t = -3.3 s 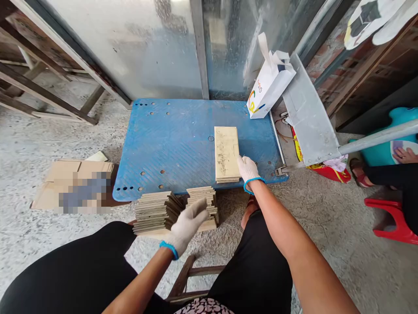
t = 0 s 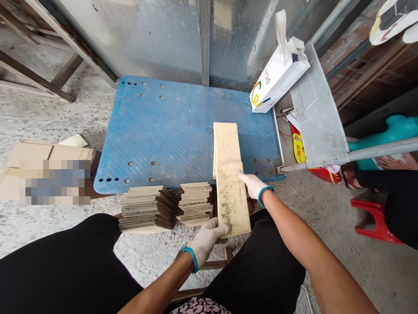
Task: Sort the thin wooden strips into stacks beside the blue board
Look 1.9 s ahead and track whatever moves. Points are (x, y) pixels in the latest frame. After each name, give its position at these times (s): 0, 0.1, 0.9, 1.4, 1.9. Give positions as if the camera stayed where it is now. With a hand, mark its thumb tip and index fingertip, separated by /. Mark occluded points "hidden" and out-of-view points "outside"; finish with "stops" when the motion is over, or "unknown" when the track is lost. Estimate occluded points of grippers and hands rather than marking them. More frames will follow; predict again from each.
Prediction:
bunch of thin wooden strips: (233, 200) (233, 200) (232, 201) (230, 214) (230, 234)
left hand: (230, 227)/(230, 223) (230, 228)/(230, 223) (220, 235)/(227, 217) (228, 234)/(229, 214) (230, 249)/(234, 229)
right hand: (236, 171)/(233, 180) (235, 173)/(232, 180) (238, 200)/(239, 188) (242, 224)/(237, 194) (238, 243)/(237, 229)

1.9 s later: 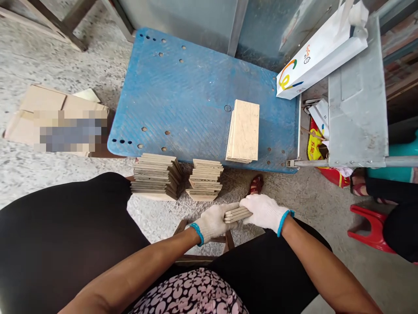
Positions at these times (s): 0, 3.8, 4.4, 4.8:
bunch of thin wooden strips: (238, 214) (239, 172) stops
left hand: (235, 227)/(241, 210) (234, 150)/(235, 149) (240, 145)/(239, 146) (240, 143)/(239, 147)

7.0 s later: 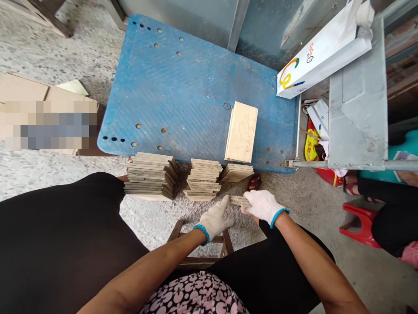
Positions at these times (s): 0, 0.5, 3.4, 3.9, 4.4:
bunch of thin wooden strips: (239, 201) (233, 186) hidden hidden hidden
left hand: (232, 222)/(228, 198) (223, 223)/(222, 207) (233, 147)/(230, 146) (239, 142)/(237, 143) (242, 154)/(239, 152)
right hand: (245, 209)/(247, 202) (238, 193)/(239, 186) unknown

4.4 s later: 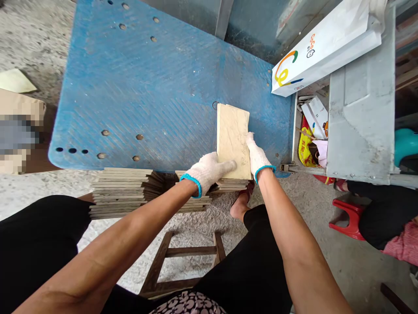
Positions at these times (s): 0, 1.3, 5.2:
bunch of thin wooden strips: (233, 142) (239, 215) hidden
bunch of thin wooden strips: hidden (247, 156) (225, 131)
left hand: (236, 167)/(232, 162) (226, 232)/(226, 207) (226, 145)/(224, 154)
right hand: (249, 133)/(238, 142) (247, 241)/(250, 216) (256, 133)/(237, 145)

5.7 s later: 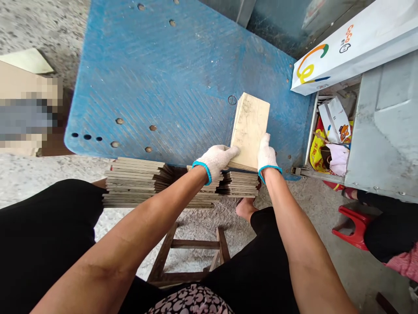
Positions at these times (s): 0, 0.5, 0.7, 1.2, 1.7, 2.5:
bunch of thin wooden strips: (250, 132) (285, 149) (273, 198) (220, 276) (232, 271) (228, 217)
left hand: (239, 150)/(235, 157) (261, 197)/(256, 174) (294, 240)/(280, 182) (226, 287)/(226, 246) (220, 302)/(222, 274) unknown

